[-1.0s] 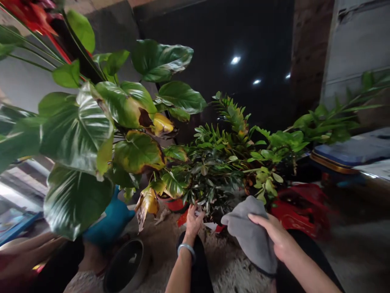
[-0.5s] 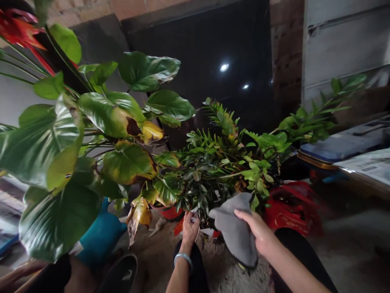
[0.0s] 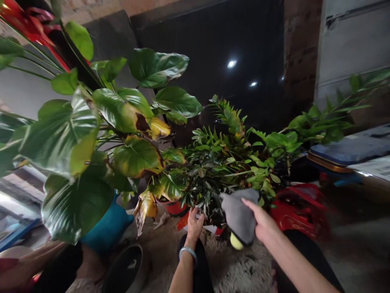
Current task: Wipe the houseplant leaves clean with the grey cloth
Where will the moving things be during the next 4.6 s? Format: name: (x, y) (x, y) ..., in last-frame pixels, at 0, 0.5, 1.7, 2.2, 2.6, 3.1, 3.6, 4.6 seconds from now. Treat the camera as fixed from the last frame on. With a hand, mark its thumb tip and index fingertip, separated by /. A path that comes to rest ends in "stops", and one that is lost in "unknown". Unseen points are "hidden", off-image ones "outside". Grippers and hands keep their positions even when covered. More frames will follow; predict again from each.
grey and yellow cloth: (240, 216) (231, 184) (237, 230) (223, 207) (176, 207) (173, 200) (181, 201) (220, 194)
left hand: (203, 213)/(202, 212) (201, 213)/(201, 208) (182, 212)/(175, 202) (191, 211)/(189, 200) unknown
right hand: (240, 194)/(243, 198) (233, 177)/(236, 178) (236, 206)/(238, 210) (224, 199)/(227, 199) (178, 213)/(182, 205) (176, 207)/(178, 201) (183, 207)/(184, 202) (223, 198)/(226, 194)

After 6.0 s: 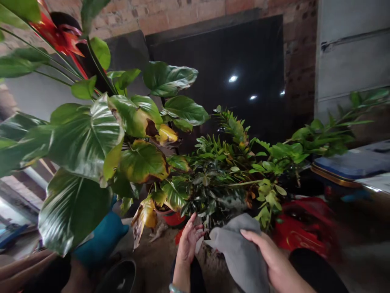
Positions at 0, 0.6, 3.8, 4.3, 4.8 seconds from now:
grey and yellow cloth: (241, 252) (238, 239) (191, 202) (181, 203) (221, 211)
right hand: (242, 225)/(244, 228) (242, 220)/(243, 221) (192, 216)/(196, 211) (184, 213)/(187, 209) (222, 206)/(225, 203)

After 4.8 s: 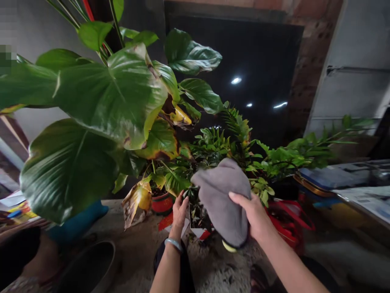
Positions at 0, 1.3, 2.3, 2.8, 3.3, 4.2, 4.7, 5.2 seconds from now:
grey and yellow cloth: (224, 199) (232, 238) (237, 228) (201, 231) (191, 214) (247, 201) (233, 259) hidden
left hand: (187, 196)/(185, 191) (179, 195)/(178, 200) (179, 195)/(178, 203) unknown
right hand: (228, 195)/(228, 194) (237, 216)/(235, 221) (232, 212)/(232, 211) (198, 224)/(197, 221) (192, 212)/(190, 209) (248, 206)/(247, 203) (241, 259)/(238, 257) unknown

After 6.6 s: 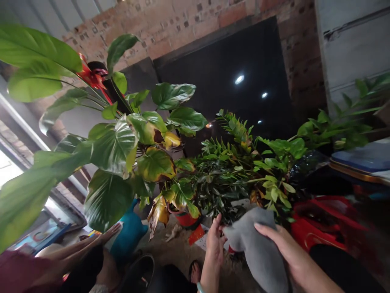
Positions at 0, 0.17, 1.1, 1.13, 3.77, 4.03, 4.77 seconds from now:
grey and yellow cloth: (258, 246) (250, 198) (250, 225) (248, 213) (215, 247) (193, 200) (232, 248)
left hand: (215, 213)/(222, 214) (217, 213)/(223, 214) (217, 215)/(225, 216) (218, 215)/(225, 215) (192, 207)/(205, 210) (195, 210)/(204, 215) (195, 209)/(202, 211)
right hand: (253, 217)/(252, 220) (254, 186)/(251, 186) (249, 204)/(249, 206) (250, 196)/(249, 197) (213, 236)/(215, 232) (198, 207)/(200, 207) (235, 233)/(236, 232)

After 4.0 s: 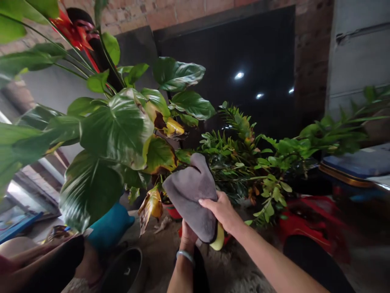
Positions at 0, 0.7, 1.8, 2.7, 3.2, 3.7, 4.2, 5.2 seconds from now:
grey and yellow cloth: (194, 196) (231, 247) (230, 249) (194, 206) (190, 198) (199, 198) (233, 192) (252, 235)
left hand: (190, 205)/(200, 211) (190, 204)/(197, 206) (194, 205)/(200, 207) (188, 208)/(196, 209) (187, 208)/(196, 205) (189, 207)/(196, 206) (187, 205)/(196, 206) (201, 212)/(199, 209)
right hand: (200, 204)/(201, 204) (235, 231)/(235, 230) (229, 226)/(230, 229) (195, 211)/(198, 209) (195, 207)/(195, 205) (207, 208)/(207, 206) (239, 192)/(239, 190) (253, 211)/(251, 212)

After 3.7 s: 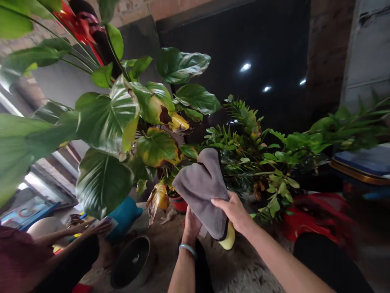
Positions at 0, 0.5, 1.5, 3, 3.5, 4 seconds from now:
grey and yellow cloth: (204, 191) (238, 187) (257, 229) (218, 233) (211, 228) (221, 225)
left hand: (194, 200)/(201, 200) (191, 198)/(201, 200) (205, 206)/(203, 203) unknown
right hand: (212, 202)/(212, 199) (244, 186)/(244, 185) (258, 206)/(256, 207) (212, 222)/(215, 220) (210, 224)/(211, 221) (222, 219)/(224, 216)

